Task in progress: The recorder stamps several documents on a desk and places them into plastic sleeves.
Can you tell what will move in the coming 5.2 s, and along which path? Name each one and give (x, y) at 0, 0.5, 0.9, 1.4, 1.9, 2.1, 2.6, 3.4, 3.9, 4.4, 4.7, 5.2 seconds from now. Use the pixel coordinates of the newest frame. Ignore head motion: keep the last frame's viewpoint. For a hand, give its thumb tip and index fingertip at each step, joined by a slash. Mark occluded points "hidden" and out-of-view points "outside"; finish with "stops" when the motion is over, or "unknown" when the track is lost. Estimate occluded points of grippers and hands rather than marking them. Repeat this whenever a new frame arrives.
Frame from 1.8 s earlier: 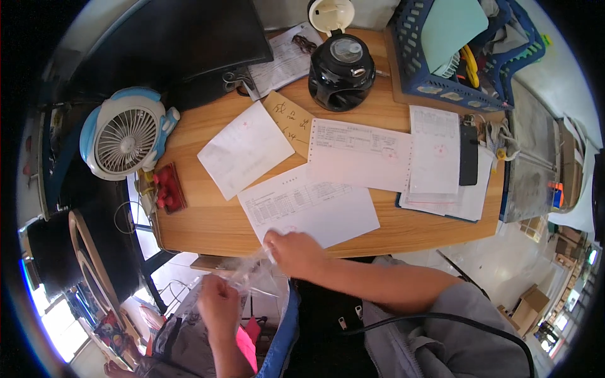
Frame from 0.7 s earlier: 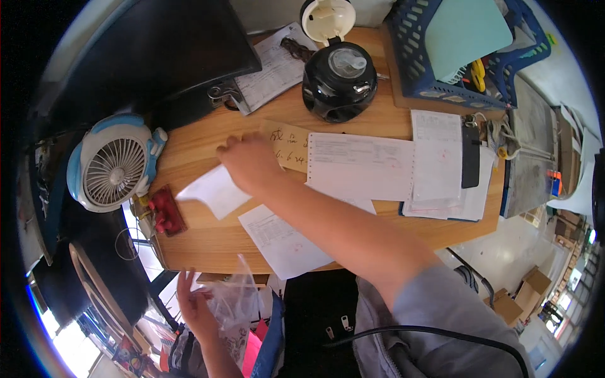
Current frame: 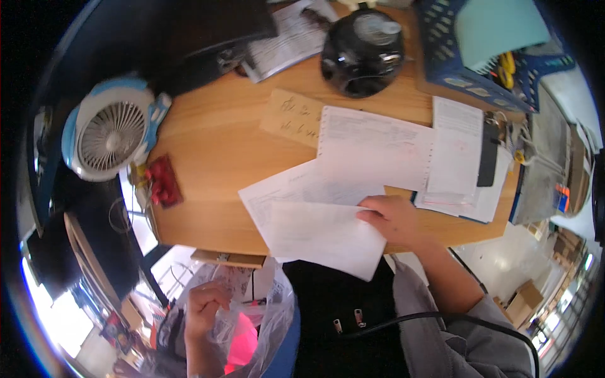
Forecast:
clear plastic zip sleeve: (241, 302) (281, 311) (284, 307) (301, 311) (356, 291) (390, 267) (397, 267) (349, 304) (274, 342) (301, 314) (360, 304) (400, 297)
white and yellow stamped slip: (326, 236) (313, 257) (302, 248) (328, 241) (414, 265) (436, 245) (435, 246) (401, 257) (302, 297) (332, 248) (379, 232) (397, 235)
pink perforated form: (373, 149) (373, 149) (373, 149) (373, 149) (373, 149) (373, 149) (373, 149) (373, 149) (271, 134) (428, 143) (433, 224) (433, 238)
white stamped document in zip sleeve: (454, 151) (454, 151) (452, 154) (403, 131) stops
black smartphone: (488, 154) (488, 154) (488, 154) (505, 156) (536, 199) (536, 199) (504, 195) (502, 163) stops
blue clipboard with printed tables: (473, 197) (473, 197) (473, 197) (473, 197) (448, 175) (442, 170) (461, 173) (481, 197) stops
left hand: (221, 303)/(228, 301) (281, 282)/(280, 274) (271, 276)/(270, 270) (295, 269)/(294, 261) (383, 260)/(385, 245) (412, 229)/(413, 215) (418, 230)/(418, 222) (360, 268)/(361, 262) (257, 315)/(256, 311) (290, 258)/(294, 244) (380, 237)/(383, 229) (411, 250)/(406, 241)
right hand: (362, 215)/(361, 210) (359, 196)/(358, 175) (468, 168)/(480, 165) (478, 161)/(496, 148) (464, 220)/(476, 215) (449, 235)/(456, 232) (465, 205)/(492, 188) (448, 166)/(448, 157) (307, 121)/(330, 108) (486, 194)/(485, 182) (479, 222)/(475, 214) (466, 228)/(468, 209)

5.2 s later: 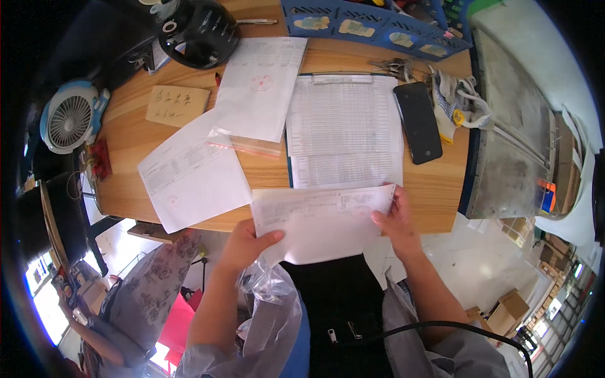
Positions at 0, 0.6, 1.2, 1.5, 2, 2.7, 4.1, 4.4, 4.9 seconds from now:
clear plastic zip sleeve: (267, 288) (245, 296) (125, 230) (116, 265) (170, 208) (208, 183) (254, 210) (280, 235) (320, 232)
white and yellow stamped slip: (257, 210) (248, 230) (332, 231) (392, 230) (489, 221) (405, 284) (377, 272) (402, 286) (389, 281)
pink perforated form: (323, 223) (325, 255) (389, 169) (403, 150) (380, 164) (324, 277) (287, 243) (297, 236) (300, 263)
left hand: (281, 232)/(282, 223) (272, 261)/(278, 245) (97, 222)/(94, 212) (106, 238)/(117, 224) (142, 198)/(136, 182) (250, 194)/(248, 176) (335, 284)/(355, 235) (358, 327)/(404, 298) (335, 323)/(362, 293)
right hand: (374, 212)/(382, 189) (376, 246)/(369, 232) (424, 204)/(423, 190) (438, 194)/(437, 179) (444, 233)/(443, 203) (370, 293)/(372, 263) (355, 285)/(338, 257) (353, 297)/(340, 262) (370, 286)/(345, 257)

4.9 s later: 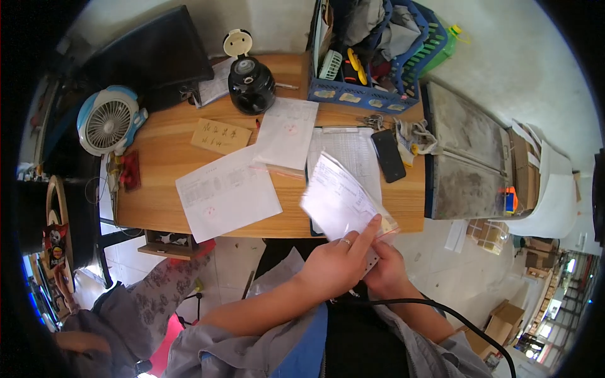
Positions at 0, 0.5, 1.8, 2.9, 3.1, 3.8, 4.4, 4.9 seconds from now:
clear plastic zip sleeve: (346, 203) (346, 216) (415, 223) (479, 287) (484, 295) (417, 223) (336, 192) (160, 180)
pink perforated form: (345, 205) (346, 217) (417, 224) (478, 291) (483, 299) (418, 228) (338, 192) (161, 181)
left hand: (360, 261)/(374, 226) (330, 221)/(338, 205) (383, 217)/(414, 206) (453, 324)/(513, 293) (454, 302)/(518, 291) (400, 316)/outside (293, 240)/(298, 220) (147, 200)/(146, 191)
right hand: (376, 235)/(358, 223) (368, 229)/(367, 206) (466, 255)/(473, 228) (534, 279)/(551, 273) (537, 299)/(559, 305) (519, 220)/(529, 206) (406, 169)/(407, 122) (305, 215)/(303, 210)

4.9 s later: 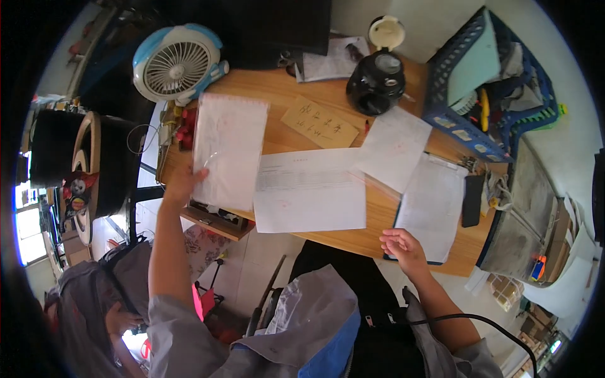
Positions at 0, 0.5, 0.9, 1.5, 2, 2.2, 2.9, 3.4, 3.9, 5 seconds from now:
clear plastic zip sleeve: (228, 151) (253, 144) (246, 111) (242, 107) stops
pink perforated form: (229, 153) (249, 142) (246, 111) (241, 108) stops
white stamped document in zip sleeve: (392, 151) (392, 151) (392, 151) (392, 151) (392, 151) (392, 151) (392, 151) (392, 151) (392, 151) (369, 188)
blue clipboard with printed tables: (430, 208) (430, 208) (430, 208) (426, 212) (422, 227) (423, 244) (306, 194) (168, 168) (97, 177) (72, 198)
left hand: (207, 171)/(207, 159) (214, 138)/(210, 134) (219, 125)/(203, 117) (387, 235)/(384, 226) (394, 251)/(393, 236) (387, 271)/(388, 251) (200, 198)/(192, 178) (113, 176)/(104, 155) (83, 207)/(74, 192) (351, 198)/(360, 197)
right hand: (388, 241)/(385, 233) (343, 229)/(341, 223) (378, 243)/(379, 235) (435, 249)/(450, 251) (437, 261)/(434, 258) (435, 287)/(431, 269) (356, 248)/(353, 222) (201, 217)/(207, 187) (113, 217)/(119, 205) (380, 237)/(381, 226)

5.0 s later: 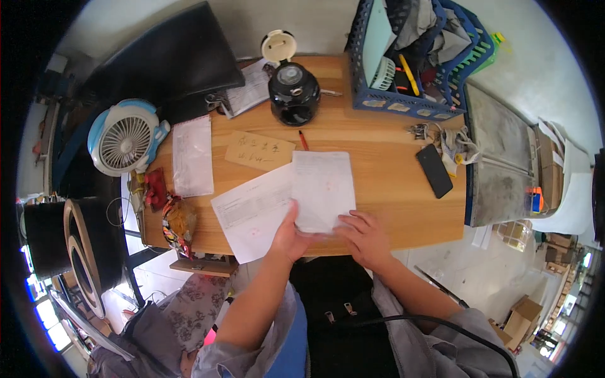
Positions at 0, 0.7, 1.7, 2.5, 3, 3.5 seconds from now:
white stamped document in zip sleeve: (323, 192) (344, 191) (311, 212) (479, 238) (516, 228) (525, 194)
left hand: (307, 207)/(318, 202) (325, 226)/(323, 230) (273, 207)/(277, 197) (501, 226)/(501, 223) (529, 230)/(525, 224) (542, 195)/(538, 186)
right hand: (347, 234)/(344, 224) (369, 211)/(368, 203) (368, 251)/(364, 245) (477, 284)/(474, 276) (514, 268)/(513, 261) (530, 203)/(533, 200)

